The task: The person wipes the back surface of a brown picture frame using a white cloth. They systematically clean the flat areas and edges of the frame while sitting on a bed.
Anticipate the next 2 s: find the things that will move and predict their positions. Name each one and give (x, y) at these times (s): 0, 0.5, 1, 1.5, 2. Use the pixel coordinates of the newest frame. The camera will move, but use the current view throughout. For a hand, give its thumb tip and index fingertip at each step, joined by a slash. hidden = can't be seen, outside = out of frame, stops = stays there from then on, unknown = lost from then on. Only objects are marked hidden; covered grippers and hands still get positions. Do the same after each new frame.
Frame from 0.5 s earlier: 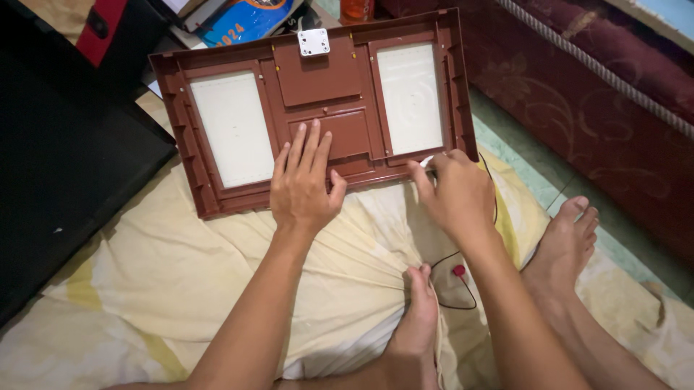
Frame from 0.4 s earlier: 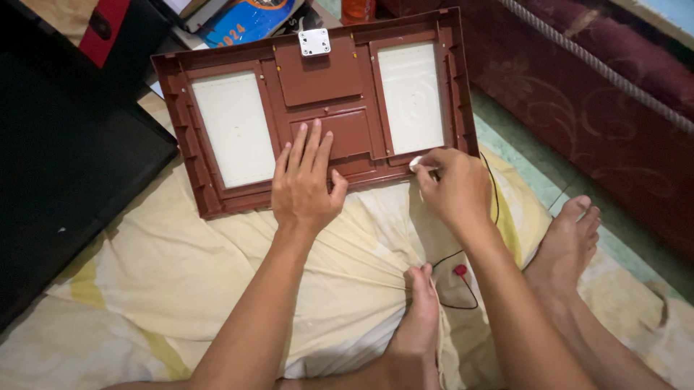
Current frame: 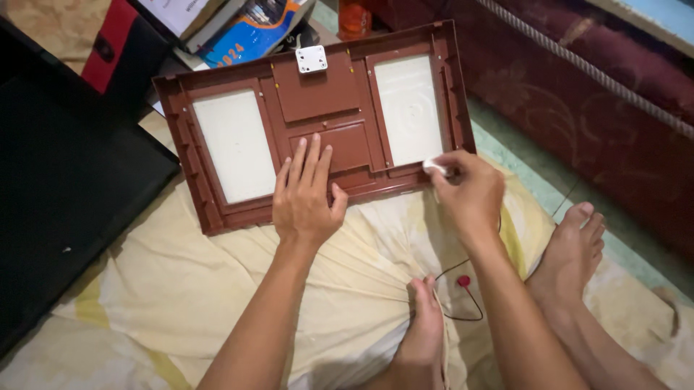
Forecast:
small white cloth: (433, 166) (397, 175) (427, 170) (404, 178) (412, 175)
right hand: (430, 170)/(436, 163) (402, 175)/(408, 174) (429, 170)/(438, 173) (405, 180)/(413, 182) (415, 176)/(420, 181)

